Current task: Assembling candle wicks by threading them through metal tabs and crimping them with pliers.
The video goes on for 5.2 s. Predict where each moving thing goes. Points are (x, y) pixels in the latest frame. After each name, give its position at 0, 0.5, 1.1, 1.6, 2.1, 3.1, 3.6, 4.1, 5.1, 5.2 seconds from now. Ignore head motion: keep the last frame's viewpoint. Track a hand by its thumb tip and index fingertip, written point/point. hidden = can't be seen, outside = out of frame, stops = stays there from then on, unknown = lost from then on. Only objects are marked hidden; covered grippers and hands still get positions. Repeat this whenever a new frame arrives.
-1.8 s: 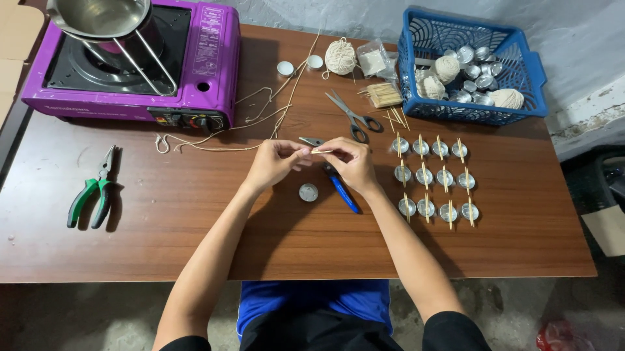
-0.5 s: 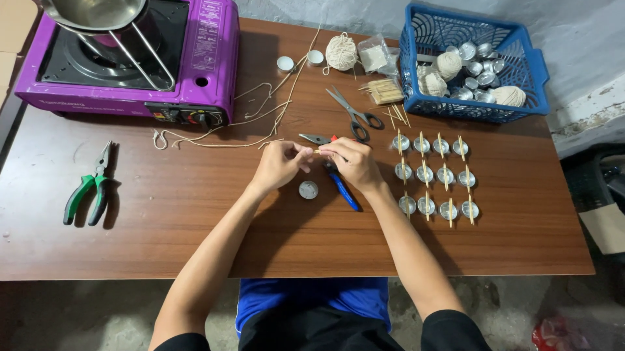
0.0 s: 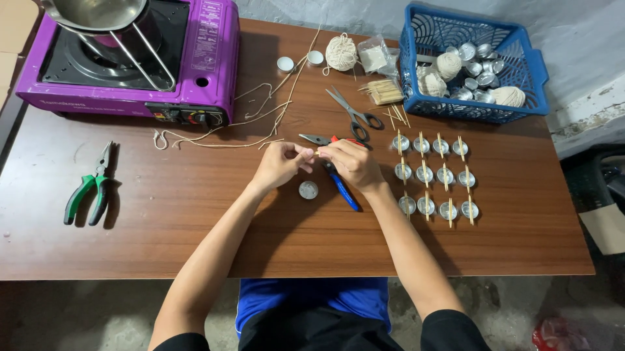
aluminium tealight cup: (309, 190) (309, 190) (309, 190) (309, 190) (309, 190) (309, 190) (309, 190) (309, 190) (320, 184) (332, 179)
wooden stick wick holder: (316, 152) (316, 151) (317, 151) (318, 161) (312, 188) (310, 190) (308, 190) (309, 191) (320, 185) (332, 180)
left hand: (313, 154)/(312, 156) (315, 154)/(316, 156) (311, 150)/(311, 154) (309, 152)/(306, 150) (311, 174)/(307, 162) (308, 180)/(308, 166) (309, 179)/(309, 166) (298, 174)/(295, 171) (294, 198)/(298, 188) (299, 191)/(300, 181)
right hand: (321, 152)/(318, 152) (318, 151)/(318, 151) (318, 150)/(316, 146) (325, 170)/(323, 169) (312, 201)/(310, 201) (306, 207)/(308, 205) (306, 208)/(306, 205) (322, 204)/(322, 181) (325, 198)/(326, 179) (337, 192)/(338, 173)

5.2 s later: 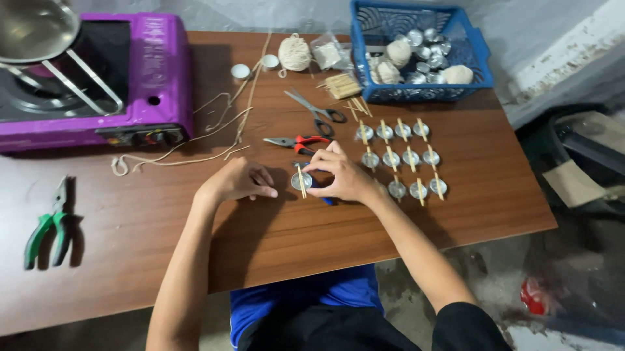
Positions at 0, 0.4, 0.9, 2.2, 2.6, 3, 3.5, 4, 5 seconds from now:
aluminium tealight cup: (302, 180) (397, 147) (466, 128) (444, 131) stops
wooden stick wick holder: (302, 181) (396, 148) (464, 130) (445, 131) stops
aluminium tealight cup: hidden hidden hidden hidden hidden hidden (424, 35) (367, 93) (284, 196)
left hand: (270, 197)/(271, 188) (299, 166)/(296, 163) (302, 159)/(299, 159) (290, 154)/(288, 160) (288, 156)/(287, 163) (288, 155)/(287, 163) (288, 155)/(286, 163) (261, 142)/(260, 136) (252, 145)/(245, 143)
right hand: (308, 193)/(307, 174) (401, 158)/(403, 141) (468, 140)/(471, 125) (458, 56)/(458, 49) (425, 46)/(416, 36) (434, 48)/(424, 35) (428, 27)/(424, 23) (372, 107)/(364, 78) (325, 153)/(319, 142)

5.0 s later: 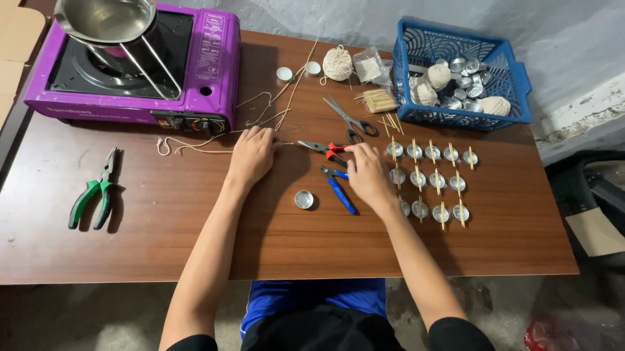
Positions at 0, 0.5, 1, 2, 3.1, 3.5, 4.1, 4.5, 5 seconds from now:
black-handled scissors: (349, 120) (350, 121) (345, 125) (314, 166) (314, 168) (326, 150) (323, 166) (320, 167) (348, 135)
left hand: (279, 145)/(273, 142) (289, 144)/(284, 134) (293, 141)/(278, 136) (304, 152)/(291, 150) (304, 152)/(287, 145) (282, 147)/(277, 141) (302, 155)/(301, 154) (295, 152)/(290, 156) (278, 134)/(278, 131)
right hand: (349, 163)/(345, 152) (354, 140)/(356, 122) (339, 153)/(337, 140) (307, 183)/(310, 184) (309, 188)/(314, 190) (331, 173)/(334, 172) (338, 178)/(335, 165) (338, 184)/(334, 167) (352, 158)/(359, 146)

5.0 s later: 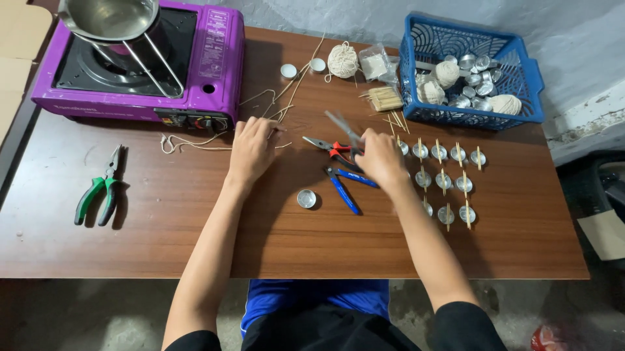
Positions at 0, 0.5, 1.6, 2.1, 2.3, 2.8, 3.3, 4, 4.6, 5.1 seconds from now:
black-handled scissors: (352, 135) (349, 120) stops
blue-handled wire cutters: (343, 181) (343, 181) (348, 159) (335, 124) (326, 128) (324, 134) stops
thin tangled wire: hidden hidden hidden (305, 111) (307, 114) (310, 120) (311, 122) stops
left hand: (281, 133)/(280, 131) (294, 173)/(288, 161) (287, 110)/(288, 108) (294, 119)/(297, 116) (293, 120)/(297, 119) (293, 124)/(301, 124) (294, 122)/(300, 125) (296, 121)/(300, 125) (305, 120)/(303, 120) (306, 120)/(304, 119)
right hand: (356, 158)/(363, 146) (356, 139)/(359, 123) (352, 191)/(360, 187) (351, 142)/(349, 153) (336, 137)/(335, 152) (331, 141)/(327, 151) (327, 143)/(324, 152) (327, 141)/(317, 153) (327, 142)/(329, 147) (325, 144)/(326, 149)

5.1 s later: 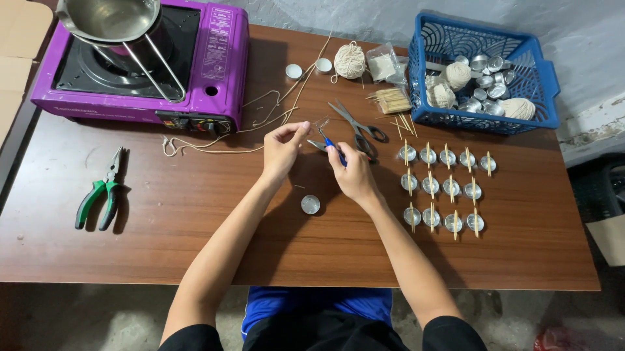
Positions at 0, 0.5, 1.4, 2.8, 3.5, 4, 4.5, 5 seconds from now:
blue-handled wire cutters: (331, 145) (319, 138) (349, 182) (348, 201) stops
pair of short wooden sticks: hidden hidden hidden hidden hidden (371, 92) (355, 100) (331, 154)
left hand: (311, 124)/(309, 122) (296, 120)/(297, 119) (300, 118)/(297, 115) (304, 125)/(298, 120) (306, 128)/(300, 123) (306, 126)/(298, 121) (309, 127)/(305, 117) (336, 148)/(331, 141)
right hand: (330, 149)/(331, 153) (320, 136)/(314, 154) (347, 200)/(356, 193) (373, 97)/(376, 100) (378, 92)/(381, 101) (377, 97)/(382, 98) (353, 96)/(354, 93) (337, 143)/(339, 138)

